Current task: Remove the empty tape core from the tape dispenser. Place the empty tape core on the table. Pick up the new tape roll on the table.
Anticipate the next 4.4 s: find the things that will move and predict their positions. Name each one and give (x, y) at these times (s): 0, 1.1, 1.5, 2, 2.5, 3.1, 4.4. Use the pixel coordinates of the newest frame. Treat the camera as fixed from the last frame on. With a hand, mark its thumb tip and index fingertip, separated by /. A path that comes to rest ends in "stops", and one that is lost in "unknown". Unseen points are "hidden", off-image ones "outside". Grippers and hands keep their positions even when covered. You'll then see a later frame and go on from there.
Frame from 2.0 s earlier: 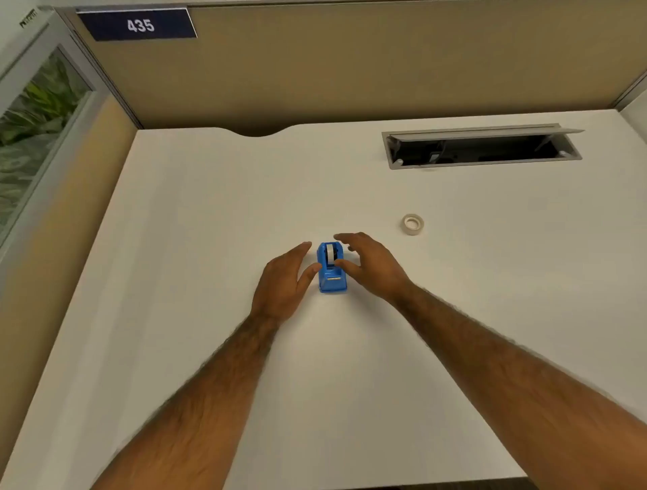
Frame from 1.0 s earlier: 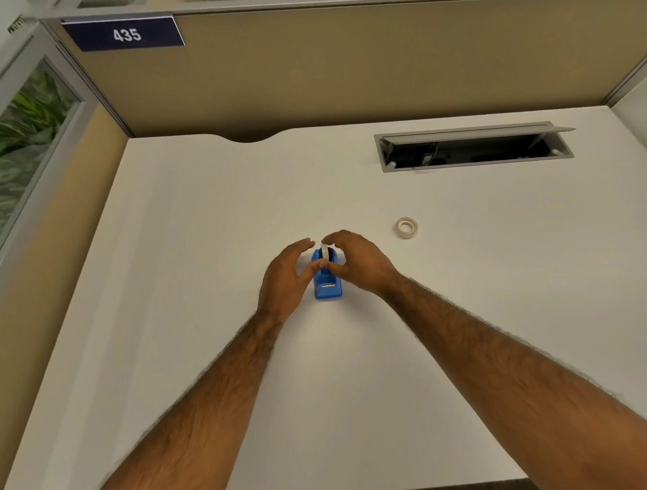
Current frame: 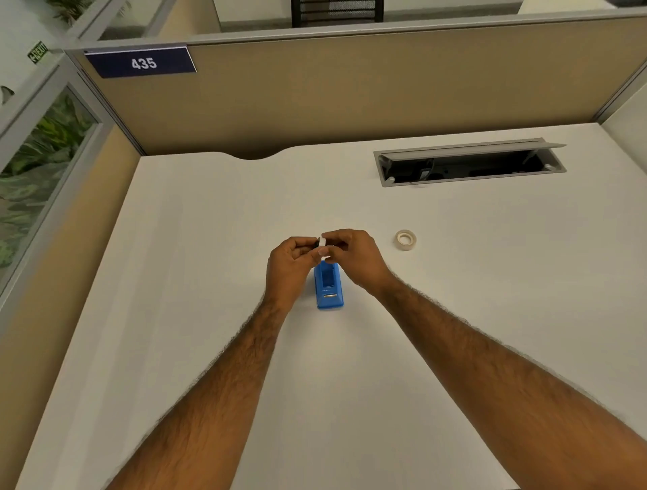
empty white tape core: (322, 245) (313, 206) (323, 214) stops
new beige tape roll: (404, 239) (404, 239) (404, 239) (404, 239) (404, 239) (404, 239) (385, 235)
left hand: (324, 249)/(315, 240) (322, 213)/(312, 197) (327, 220)/(321, 204) (310, 211)/(309, 210) (315, 240)/(321, 256) (316, 248)/(319, 247) (313, 250)/(313, 243)
right hand: (327, 246)/(325, 236) (322, 250)/(321, 242) (329, 253)/(327, 244) (331, 251)/(331, 243) (325, 255)/(320, 244) (329, 249)/(325, 244) (380, 238)/(383, 225)

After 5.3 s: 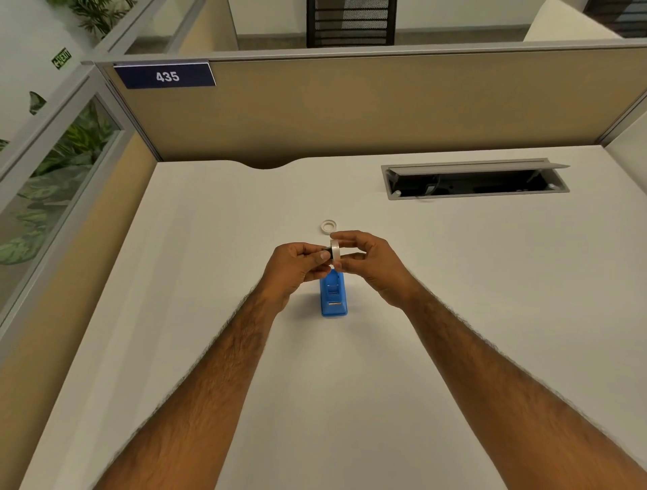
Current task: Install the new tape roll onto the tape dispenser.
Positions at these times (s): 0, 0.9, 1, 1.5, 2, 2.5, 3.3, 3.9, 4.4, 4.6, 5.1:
new beige tape roll: (336, 254) (336, 255) (336, 255) (335, 259) (336, 258) (335, 259) (336, 275) (334, 277) stops
small black tape spindle: (330, 254) (331, 253) (331, 253) (330, 256) (330, 255) (330, 257) (331, 276) stops
left hand: (325, 255)/(327, 253) (330, 257)/(330, 254) (331, 258)/(330, 254) (329, 260)/(329, 254) (330, 259)/(329, 254) (328, 262)/(328, 255) (318, 285)/(313, 270) (322, 287)/(317, 273) (319, 281)/(322, 263) (323, 288)/(327, 268) (336, 290)/(328, 269)
right hand: (334, 264)/(332, 236) (332, 260)/(333, 238) (332, 262)/(332, 241) (331, 262)/(330, 243) (330, 266)/(331, 247) (332, 276)/(332, 255) (335, 289)/(333, 266) (334, 291)/(332, 271) (334, 293)/(334, 267) (339, 290)/(336, 265) (336, 283)/(335, 272)

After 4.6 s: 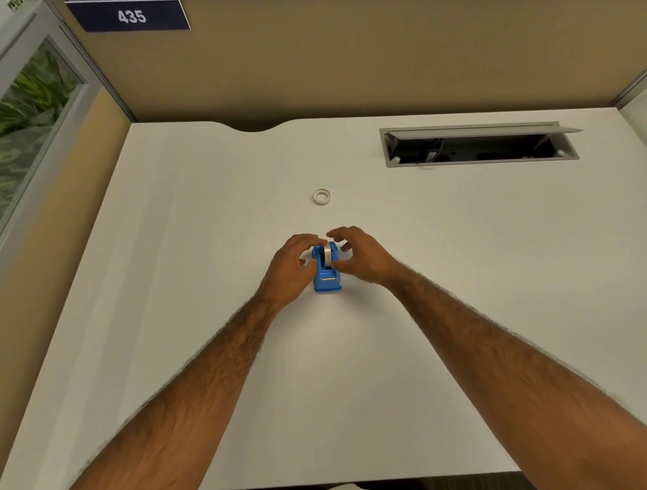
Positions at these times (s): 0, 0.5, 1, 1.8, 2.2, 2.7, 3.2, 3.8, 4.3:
left hand: (316, 263)/(320, 241) (330, 265)/(321, 243) stops
right hand: (332, 265)/(330, 238) (330, 258)/(328, 246) (329, 241)/(330, 243) (329, 247)/(330, 244) (329, 243)/(331, 243) (328, 246)/(330, 239) (330, 255)/(329, 240) (326, 242)/(327, 239) (329, 257)/(328, 242)

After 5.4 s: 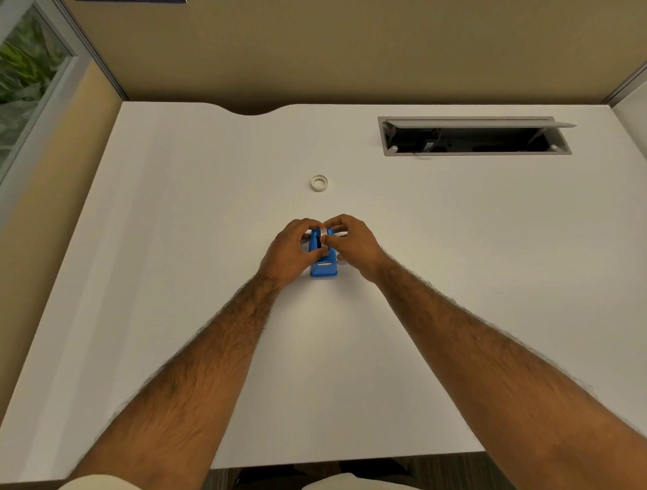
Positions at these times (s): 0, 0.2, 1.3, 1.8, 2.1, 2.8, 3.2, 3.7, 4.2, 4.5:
right hand: (324, 236)/(327, 228) (320, 229)/(326, 229) (322, 226)/(329, 226) (322, 237)/(329, 227) (320, 224)/(328, 227) (323, 239)/(327, 228) stops

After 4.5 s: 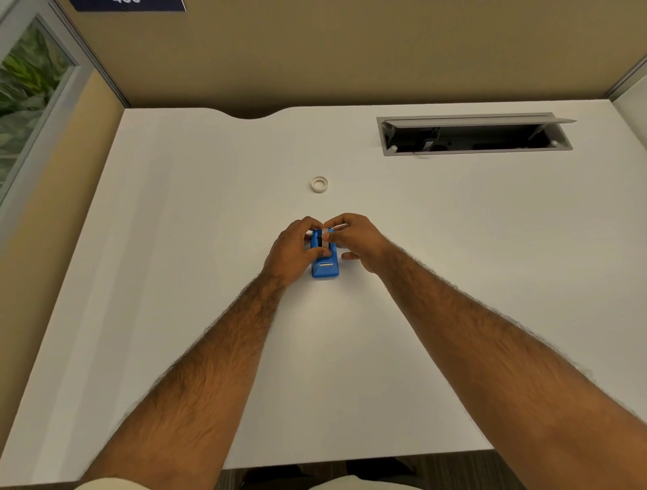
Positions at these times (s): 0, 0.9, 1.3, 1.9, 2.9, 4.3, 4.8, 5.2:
right hand: (324, 239)/(326, 230) (323, 234)/(326, 229) (326, 227)/(328, 229) (323, 234)/(328, 232) (331, 224)/(327, 227) (327, 230)/(328, 232) (329, 225)/(327, 229) (331, 231)/(330, 236)

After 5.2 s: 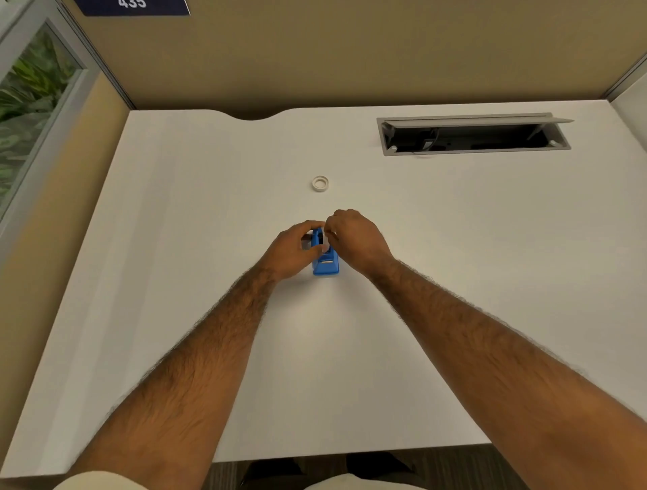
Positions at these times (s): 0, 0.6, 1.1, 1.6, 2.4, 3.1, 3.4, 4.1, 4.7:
left hand: (324, 247)/(323, 227) (321, 229)/(321, 230) (323, 230)/(322, 229) (322, 230)/(321, 229) (334, 277)/(314, 221) (332, 271)/(317, 225) stops
right hand: (332, 229)/(331, 233) (329, 241)/(333, 247) (330, 235)/(332, 250) (326, 246)/(327, 251) (330, 254)/(329, 254) (328, 262)/(329, 259) (327, 268)/(326, 269) (330, 268)/(328, 272) (333, 267)/(329, 273)

